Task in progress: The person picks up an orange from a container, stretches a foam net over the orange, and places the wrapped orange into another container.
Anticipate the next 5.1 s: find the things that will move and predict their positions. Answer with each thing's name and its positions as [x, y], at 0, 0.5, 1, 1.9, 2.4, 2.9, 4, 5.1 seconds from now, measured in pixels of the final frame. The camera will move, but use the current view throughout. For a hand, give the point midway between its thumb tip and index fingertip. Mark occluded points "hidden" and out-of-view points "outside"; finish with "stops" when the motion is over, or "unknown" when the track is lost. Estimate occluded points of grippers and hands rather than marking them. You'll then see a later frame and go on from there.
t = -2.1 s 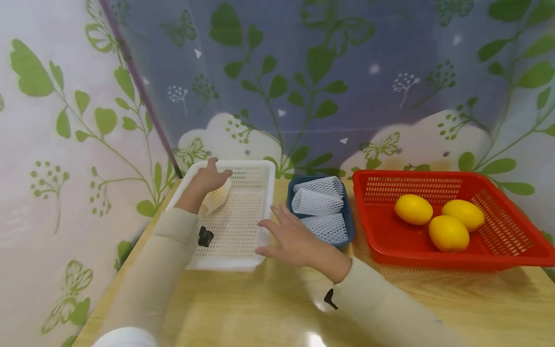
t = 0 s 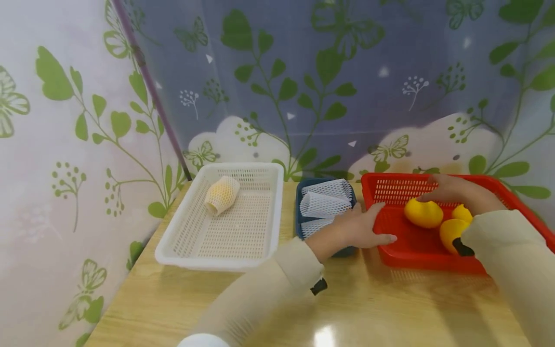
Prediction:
yellow orange: [454, 235] [454, 235] [454, 235] [448, 238] [448, 233] hidden [423, 208] [348, 231]
left hand: [384, 217] [390, 231] [386, 233] [387, 235] [388, 235] [387, 234] [382, 232] [342, 233]

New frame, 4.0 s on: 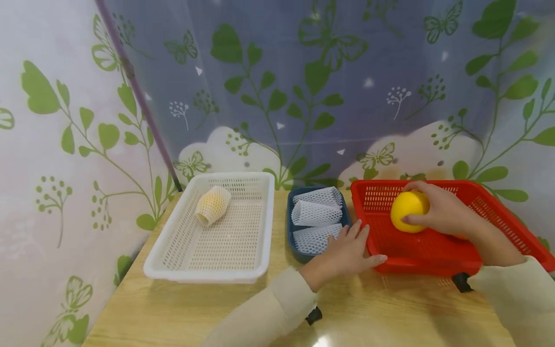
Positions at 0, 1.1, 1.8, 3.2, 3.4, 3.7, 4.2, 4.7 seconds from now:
yellow orange: [409, 212] [338, 236] [327, 242] [322, 265] [321, 275] [321, 280] stops
left hand: [372, 237] [333, 239] [324, 239] [320, 257] [319, 266] [319, 272] stops
right hand: [395, 204] [339, 220] [332, 223] [321, 260] [319, 269] [317, 275] stops

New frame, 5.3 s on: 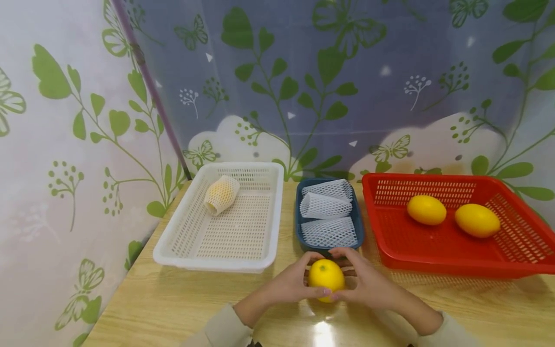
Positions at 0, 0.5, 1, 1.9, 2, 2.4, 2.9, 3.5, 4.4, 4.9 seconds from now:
white foam net sleeve: [329, 232] [329, 232] [329, 232] [321, 234] [321, 234] [320, 233] [321, 230] [323, 222] [329, 236] [324, 243]
left hand: [325, 269] [325, 270] [325, 272] [326, 276] [327, 276] [327, 276] [327, 275] [321, 259] [309, 217] [303, 223]
right hand: [327, 266] [331, 227] [325, 218] [324, 229] [325, 231] [326, 231] [328, 226] [331, 220] [330, 224] [325, 234]

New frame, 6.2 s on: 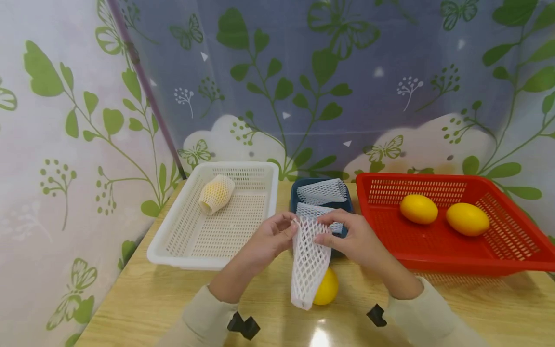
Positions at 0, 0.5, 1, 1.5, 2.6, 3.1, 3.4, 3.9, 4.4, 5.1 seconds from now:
yellow orange: [322, 284] [322, 284] [322, 284] [322, 284] [322, 284] [322, 284] [320, 283] [319, 284] [318, 268] [322, 249]
white foam net sleeve: [310, 260] [309, 259] [320, 240] [320, 250] [324, 274] [321, 274] [322, 273] [319, 273] [318, 255] [323, 235]
left hand: [298, 222] [298, 226] [294, 221] [304, 244] [302, 265] [301, 270] [302, 264] [304, 265] [303, 246] [306, 227]
right hand: [313, 226] [321, 229] [325, 232] [325, 238] [334, 261] [332, 265] [333, 266] [329, 258] [328, 247] [332, 234]

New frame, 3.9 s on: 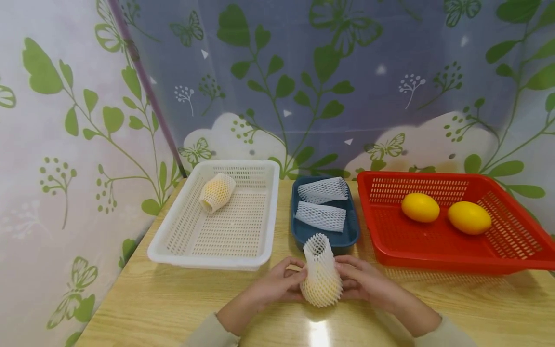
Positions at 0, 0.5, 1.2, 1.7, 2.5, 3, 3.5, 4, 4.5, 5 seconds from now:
yellow orange: [321, 283] [319, 267] [324, 248] [321, 244] [325, 240] [325, 241] [320, 238] [326, 241] stops
white foam net sleeve: [320, 272] [319, 254] [324, 234] [323, 233] [326, 233] [327, 233] [324, 235] [327, 237] [332, 236] [332, 237]
left hand: [305, 264] [304, 245] [307, 226] [304, 222] [307, 226] [305, 223] [302, 223] [305, 229] [310, 229] [310, 229]
right hand: [330, 257] [329, 246] [333, 233] [334, 231] [336, 224] [337, 224] [334, 226] [339, 225] stops

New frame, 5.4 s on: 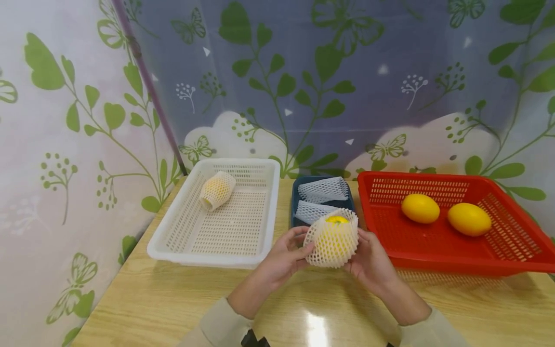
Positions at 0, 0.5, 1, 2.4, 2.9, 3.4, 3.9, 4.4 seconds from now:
yellow orange: [333, 239] [333, 240] [332, 240] [322, 248] [326, 248] [324, 249] [325, 252] [326, 258]
white foam net sleeve: [332, 239] [333, 241] [332, 242] [321, 251] [326, 250] [324, 251] [325, 253] [326, 258]
right hand: [345, 225] [343, 224] [341, 225] [330, 234] [333, 235] [333, 237] stops

